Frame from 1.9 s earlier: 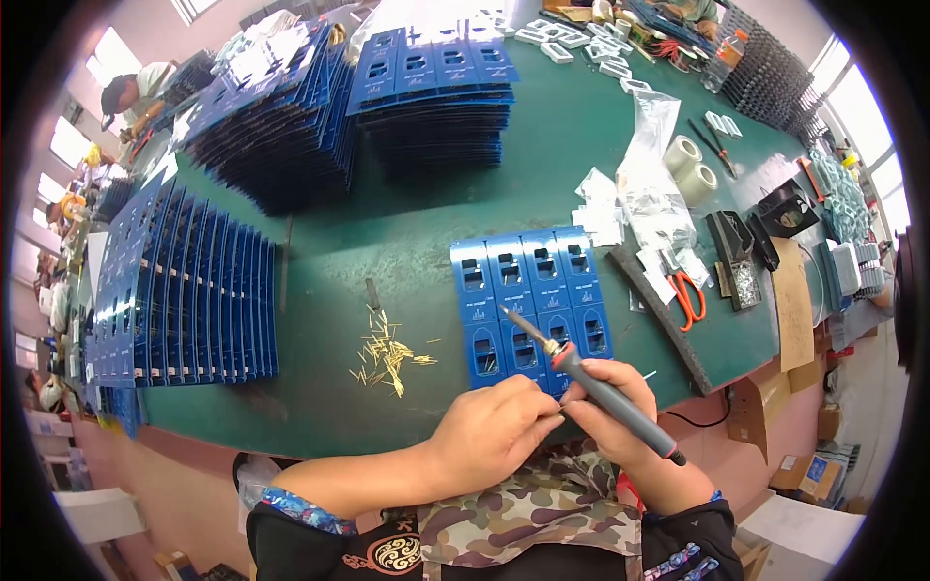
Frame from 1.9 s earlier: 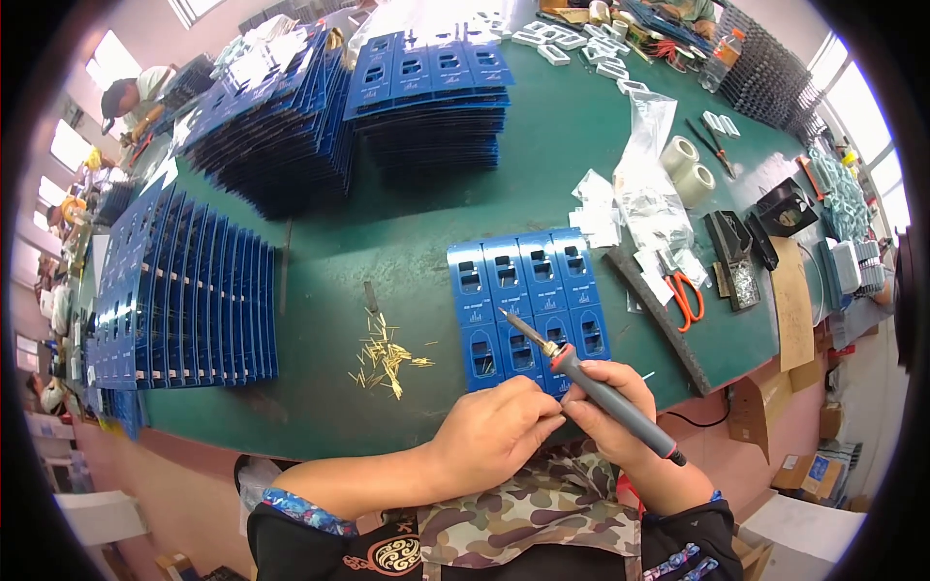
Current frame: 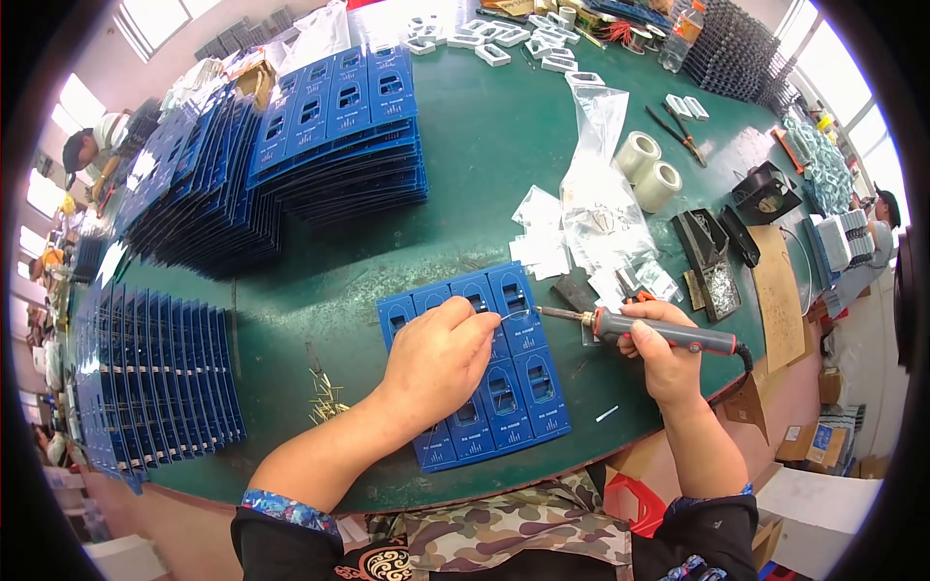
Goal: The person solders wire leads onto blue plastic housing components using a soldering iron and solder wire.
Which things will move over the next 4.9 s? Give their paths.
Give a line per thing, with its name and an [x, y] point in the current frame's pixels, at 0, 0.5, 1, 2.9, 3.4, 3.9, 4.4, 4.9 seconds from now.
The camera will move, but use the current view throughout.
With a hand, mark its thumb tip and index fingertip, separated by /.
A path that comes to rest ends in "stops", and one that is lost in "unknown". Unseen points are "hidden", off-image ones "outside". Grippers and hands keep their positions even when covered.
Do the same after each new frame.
gray and red soldering iron: [636, 327] [629, 329] [631, 330] [631, 303] stops
thin solder wire: hidden [511, 315] [512, 316] [509, 293] [511, 293] stops
right hand: [633, 327]/[624, 312] [629, 328]/[619, 314] [629, 329]/[619, 314] [624, 301]/[614, 289] stops

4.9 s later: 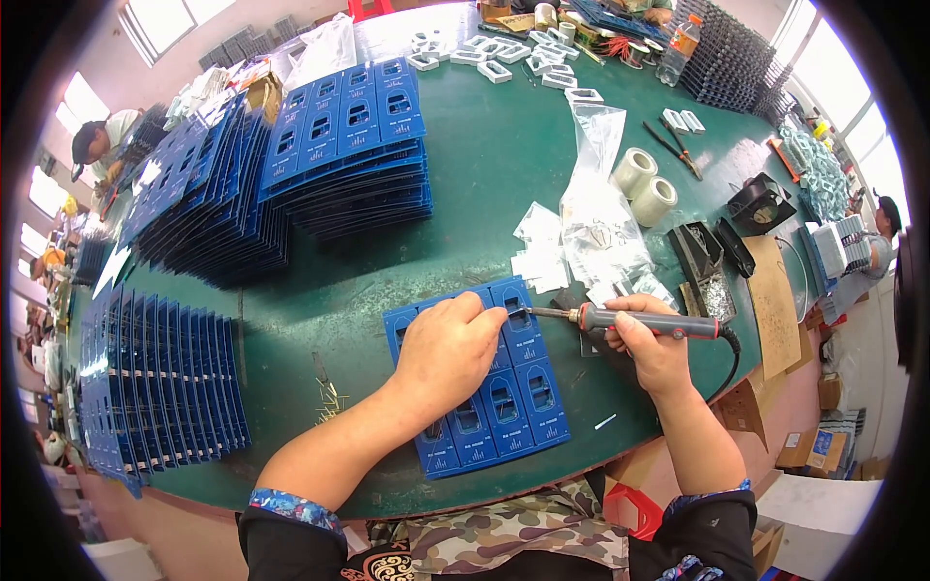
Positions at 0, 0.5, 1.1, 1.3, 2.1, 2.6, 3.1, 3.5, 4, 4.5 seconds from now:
gray and red soldering iron: [623, 320] [623, 320] [620, 320] [619, 320] [603, 334] [596, 336] [597, 336] [601, 336] [597, 339] [604, 328]
thin solder wire: [514, 312] [514, 313] hidden hidden [482, 331] [485, 333] [488, 335] [489, 336] [490, 336] [484, 323]

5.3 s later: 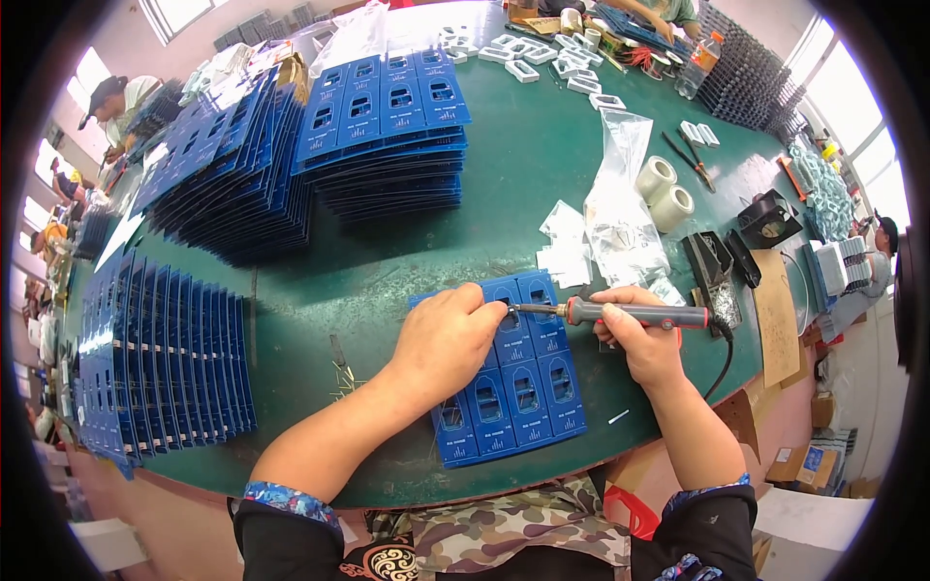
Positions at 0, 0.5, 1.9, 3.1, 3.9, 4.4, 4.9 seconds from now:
gray and red soldering iron: [610, 312] [612, 314] [612, 316] [609, 319] [565, 377] [581, 327] [580, 329]
thin solder wire: [510, 309] [511, 306] [513, 309] [512, 310] [525, 397] [460, 314] [465, 314]
right hand: [607, 309]/[597, 299] [607, 310]/[597, 301] [609, 312]/[598, 302] [603, 320]/[594, 306] [533, 393]/[538, 349] [573, 336]/[568, 312] [570, 333]/[566, 318]

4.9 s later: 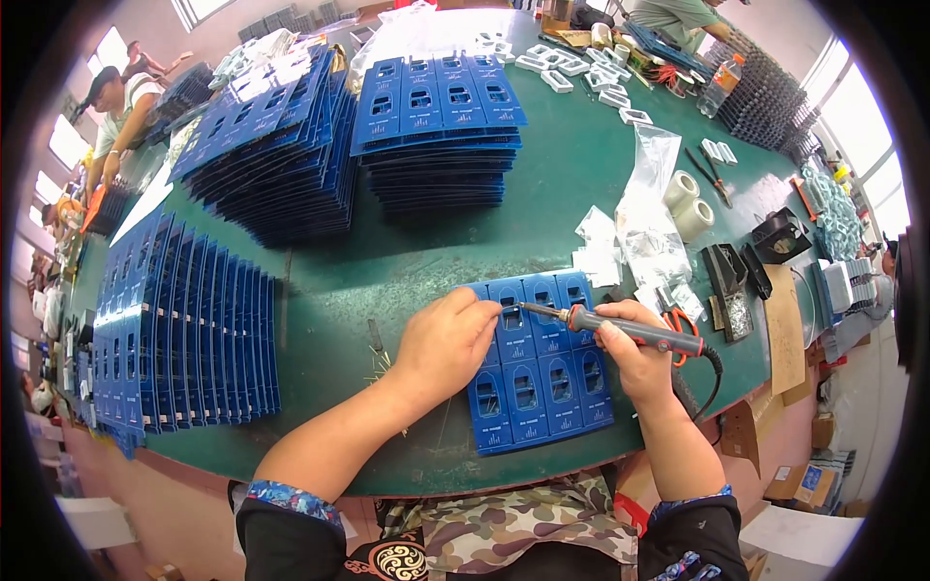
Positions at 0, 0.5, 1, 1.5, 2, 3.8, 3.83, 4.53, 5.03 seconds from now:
gray and red soldering iron: [610, 325] [610, 328] [611, 328] [609, 329] [608, 330] [615, 343] stops
thin solder wire: [505, 306] [509, 307] [510, 308] [509, 310] [508, 311] [517, 325] [517, 325] [517, 323] [510, 320]
right hand: [602, 329]/[598, 315] [601, 330]/[597, 317] [603, 331]/[599, 318] [604, 334]/[598, 320] [599, 335]/[596, 320] [610, 346]/[605, 333] stops

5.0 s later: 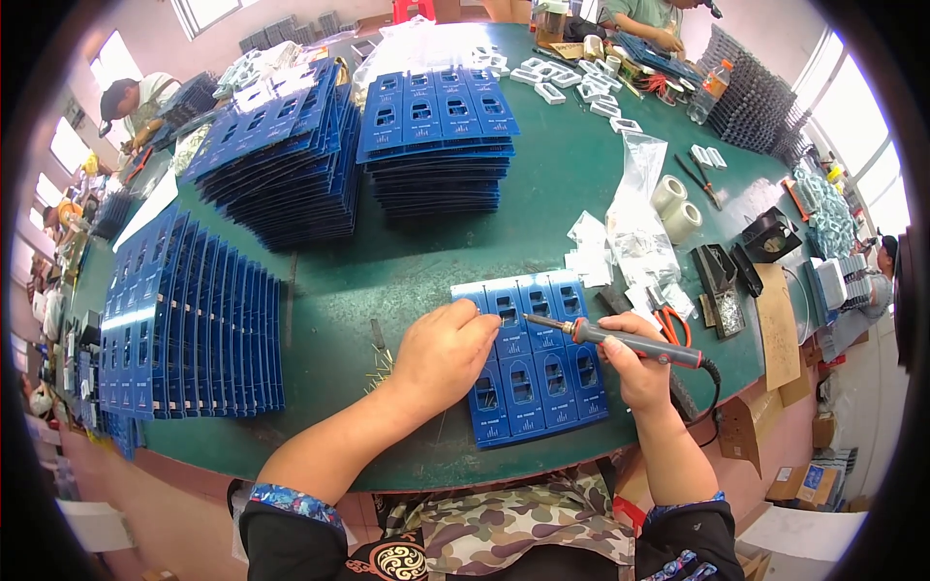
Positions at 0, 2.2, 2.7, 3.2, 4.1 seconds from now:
gray and red soldering iron: [613, 338] [577, 340] [579, 343] [577, 342] [575, 327]
thin solder wire: [506, 318] hidden [477, 331] [476, 324] [476, 313]
right hand: [607, 343]/[602, 328] [569, 345]/[566, 332] [569, 347]/[568, 336] [570, 349]/[567, 336] [567, 333]/[565, 318]

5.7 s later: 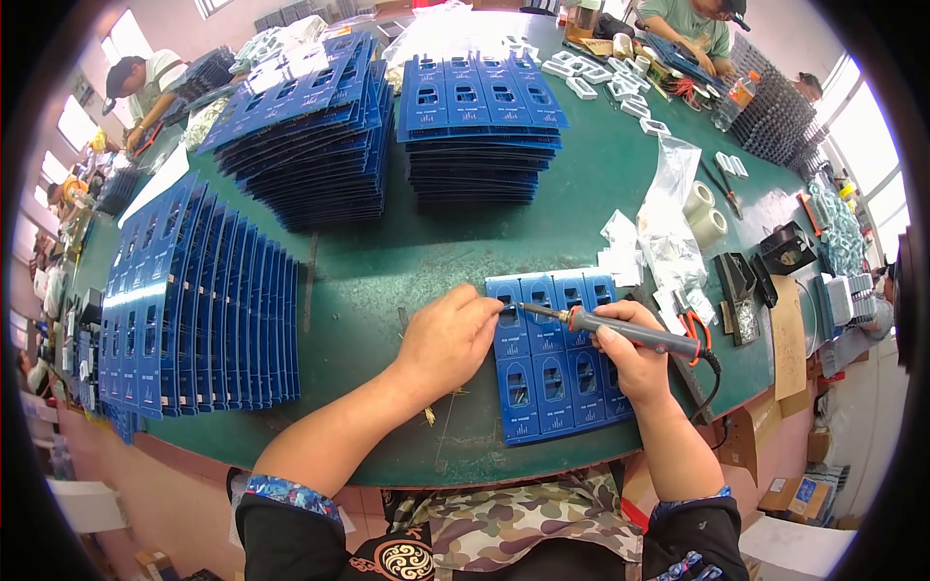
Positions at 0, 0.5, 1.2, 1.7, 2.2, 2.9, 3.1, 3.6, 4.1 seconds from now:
thin solder wire: hidden [508, 307] [510, 307] [510, 308] [508, 306] [505, 302] [498, 301] [484, 299] [496, 313]
right hand: [600, 333]/[596, 318] [595, 336]/[591, 320] [597, 336]/[593, 319] [595, 337]/[592, 321] [592, 339]/[591, 323] [601, 335]/[599, 319] [603, 336]/[602, 319] [619, 335]/[618, 315] [606, 348]/[605, 328]

